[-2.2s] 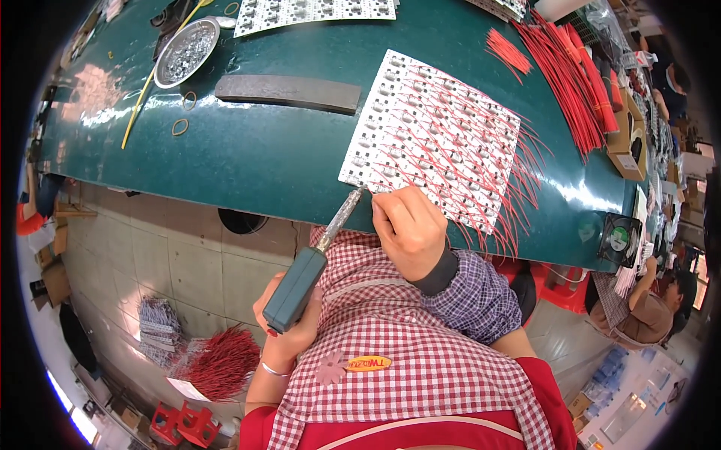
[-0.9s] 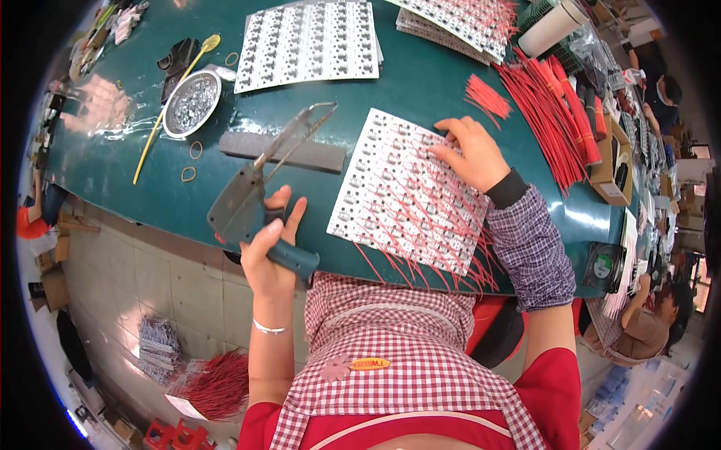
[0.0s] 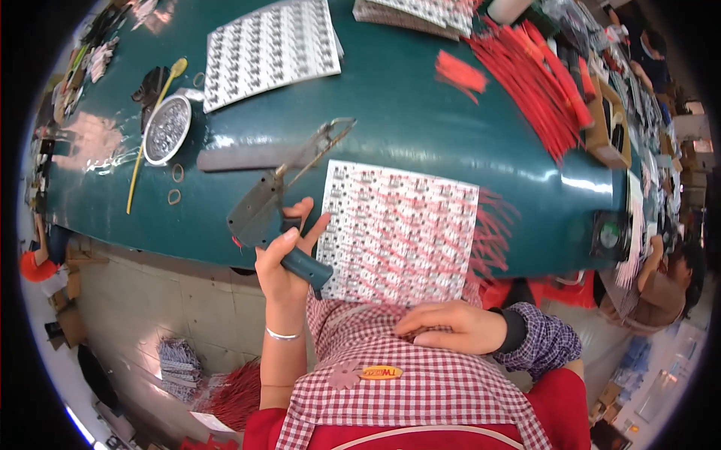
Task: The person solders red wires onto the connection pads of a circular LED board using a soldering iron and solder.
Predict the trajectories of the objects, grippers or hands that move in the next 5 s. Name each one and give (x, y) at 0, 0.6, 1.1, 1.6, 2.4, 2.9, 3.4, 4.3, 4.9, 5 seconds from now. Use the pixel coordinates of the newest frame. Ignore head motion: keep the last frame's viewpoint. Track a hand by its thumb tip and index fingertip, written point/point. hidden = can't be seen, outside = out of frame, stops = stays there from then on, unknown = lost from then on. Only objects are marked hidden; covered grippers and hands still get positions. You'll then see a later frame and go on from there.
green soldering gun: (259, 208) (269, 253) (218, 260) (211, 253) (199, 246) (175, 242) (173, 284) (191, 254) (187, 250) (182, 254)
white circuit board panel with red wires: (397, 236) (403, 238) (466, 124) outside outside stops
white circuit board panel: (270, 49) (270, 49) (270, 49) (270, 49) (306, 48) (400, 176) (405, 163) (428, 184) (387, 188) (383, 191)
left hand: (290, 233)/(291, 210) (302, 277)/(292, 247) (255, 276)/(243, 250) (243, 266)/(235, 247) (232, 255)/(228, 234) (201, 253)/(199, 229) (202, 291)/(194, 270) (219, 265)/(215, 243) (215, 257)/(212, 238) (211, 260)/(207, 241)
right hand: (416, 343)/(401, 333) (406, 299)/(398, 293) (507, 215)/(510, 183) outside (402, 62)/(382, 32) (447, 264)/(443, 235) (284, 171)/(268, 144) (470, 163)/(469, 142) (416, 238)/(420, 214) (416, 242)/(418, 217)

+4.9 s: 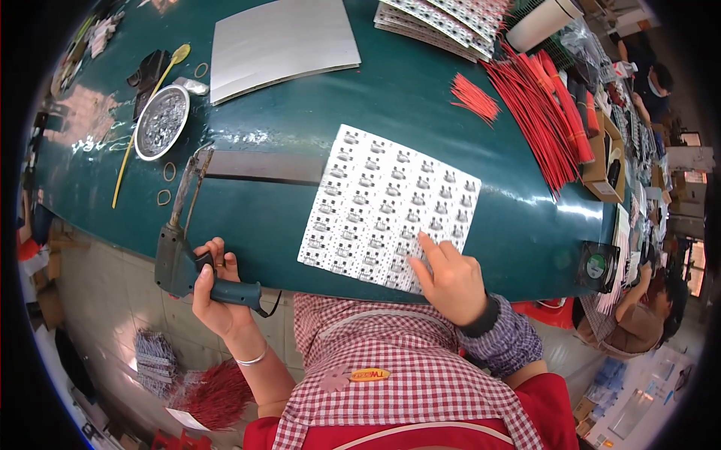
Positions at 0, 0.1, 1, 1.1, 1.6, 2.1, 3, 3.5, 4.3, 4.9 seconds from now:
green soldering gun: (175, 258) (170, 261) (163, 302) (162, 298) (183, 283) (230, 185) (275, 188) (327, 223) (378, 253) (375, 258)
white circuit board panel: (390, 210) (387, 215) (373, 230) (373, 230) (394, 212) (384, 201) stops
dark gray weight bar: (264, 165) (264, 165) (326, 210) (340, 217) (319, 164) stops
small bunch of short red wires: hidden hidden hidden hidden hidden hidden (465, 93) (466, 185) (451, 202) (451, 202)
single short red wire: hidden hidden hidden hidden hidden hidden hidden (513, 184) (498, 194) (498, 194)
left hand: (205, 268)/(202, 245) (200, 271)/(196, 248) (190, 305)/(183, 287) (189, 302)/(183, 283) (218, 297)/(205, 268) (336, 242)/(277, 141) (319, 221)/(280, 174) (362, 259)/(335, 213) (390, 276)/(386, 264) (386, 281)/(383, 267)
right hand: (414, 263)/(421, 240) (416, 269)/(420, 244) (363, 198)/(327, 186) (369, 208)/(335, 198) (383, 286)/(347, 268) (332, 267)/(305, 244) (472, 90)/(468, 84) (480, 202)/(477, 186) (466, 219)/(464, 203) (466, 218)/(464, 202)

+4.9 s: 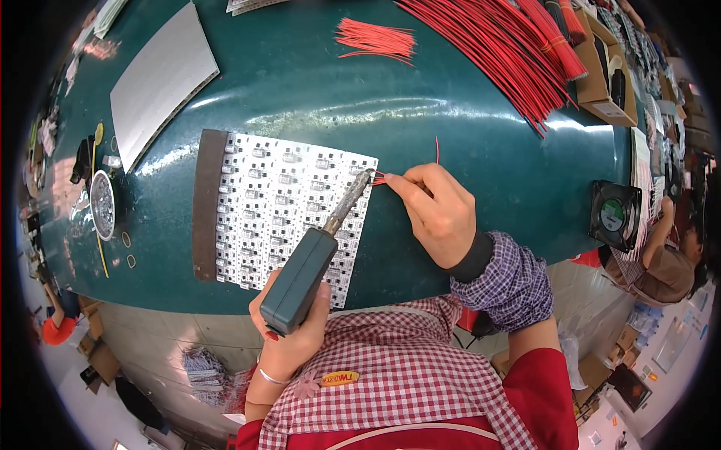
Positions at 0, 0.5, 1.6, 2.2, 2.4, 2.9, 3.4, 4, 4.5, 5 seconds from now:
green soldering gun: (304, 269) (299, 277) (286, 284) (293, 288) (298, 286) (301, 289) (294, 296) (302, 294) (289, 305) (292, 307)
small bunch of short red wires: (381, 179) (381, 178) (380, 177) (382, 188) (381, 189) (380, 189) (380, 189) (380, 190) (381, 190) (387, 196)
left hand: (322, 290)/(314, 277) (319, 295)/(308, 280) (313, 300)/(300, 287) (314, 302)/(300, 286) (315, 303)/(303, 286) (316, 306)/(308, 291) (313, 309)/(305, 294) (314, 313)/(308, 299) (310, 314)/(300, 302) (312, 316)/(299, 301)
right hand: (409, 193)/(396, 176) (407, 193)/(396, 176) (404, 200)/(394, 177) (399, 208)/(393, 193) (396, 208)/(393, 196) (398, 211)/(387, 198) (399, 211)/(386, 198) (397, 211)/(385, 200) (396, 214)/(386, 198) (398, 226)/(385, 214)

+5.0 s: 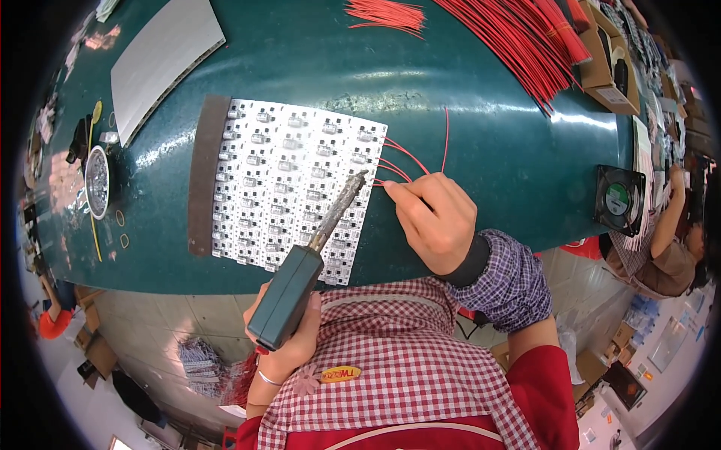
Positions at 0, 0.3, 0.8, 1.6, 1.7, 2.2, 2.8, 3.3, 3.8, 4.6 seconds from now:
green soldering gun: (292, 286) (298, 284) (295, 289) (302, 288) (302, 288) (292, 296) (290, 299) (302, 294) (295, 302) (296, 301)
left hand: (313, 296)/(300, 279) (313, 300)/(304, 284) (312, 301)/(306, 289) (313, 304)/(308, 291) (313, 304)/(309, 292) (311, 306)/(301, 290) (308, 310)/(299, 294) (315, 309)/(308, 296) (312, 313)/(305, 300) (311, 315)/(302, 298)
right hand: (404, 199)/(393, 184) (403, 200)/(391, 187) (402, 203)/(394, 189) (402, 201)/(391, 189) (402, 201)/(392, 190) (407, 207)/(398, 192) (401, 213)/(392, 204) (392, 213)/(380, 203) (391, 212)/(380, 204) (385, 213)/(383, 207)

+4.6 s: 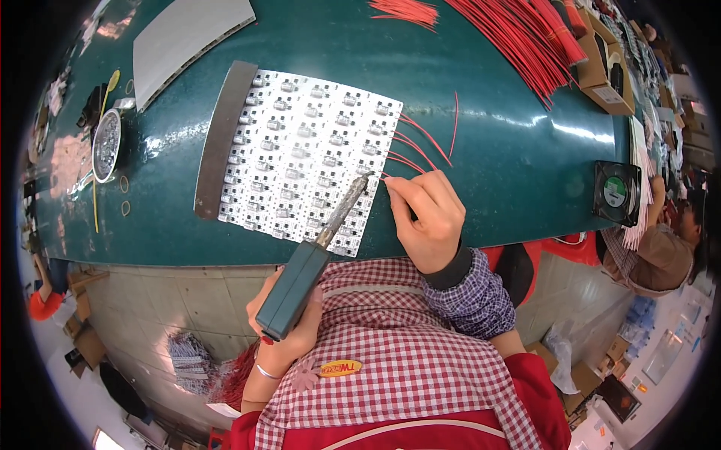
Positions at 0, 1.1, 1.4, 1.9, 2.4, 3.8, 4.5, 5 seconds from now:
green soldering gun: (299, 280) (289, 281) (289, 278) (292, 280) (291, 280) (304, 281) (274, 271) (263, 274)
single short red wire: (455, 124) (455, 124) (455, 133) (459, 132) (401, 196) (399, 199) (401, 206) (401, 206)
left hand: (312, 296)/(305, 277) (310, 293)/(301, 278) (309, 292)/(299, 279) (311, 293)/(300, 278) (313, 295)/(300, 278) (316, 298)/(310, 284) (297, 287)/(283, 262) (289, 285)/(270, 260)
right hand: (395, 190)/(394, 181) (429, 170)/(429, 159) (461, 137)/(461, 126) (464, 143)/(468, 132) (409, 197)/(410, 190) (418, 204)/(408, 195) (426, 103)/(426, 91) (399, 9)/(394, 4)

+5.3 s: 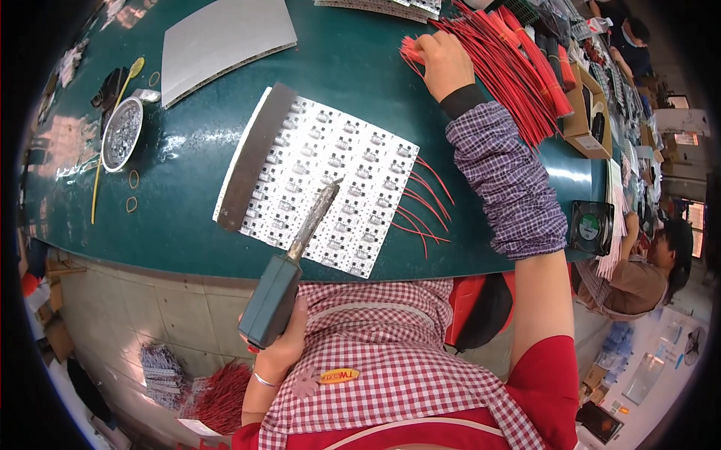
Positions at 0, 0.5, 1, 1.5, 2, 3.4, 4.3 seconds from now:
green soldering gun: (275, 290) (282, 301) (307, 301) (315, 303) (301, 311) (295, 320) (299, 323)
small bunch of short red wires: (415, 48) (398, 215) (388, 229) (387, 230) (389, 231) (388, 240) (385, 238)
left hand: (297, 305)/(284, 280) (308, 314)/(297, 294) (320, 319)/(314, 302) (323, 317)/(318, 306) (313, 325)/(308, 309) (310, 334)/(304, 320) (312, 336)/(307, 323)
right hand: (426, 53)/(419, 47) (420, 220)/(409, 212) (401, 241)/(398, 230) (402, 244)/(397, 230) (403, 246)/(401, 231) (399, 254)/(399, 243) (393, 254)/(391, 246)

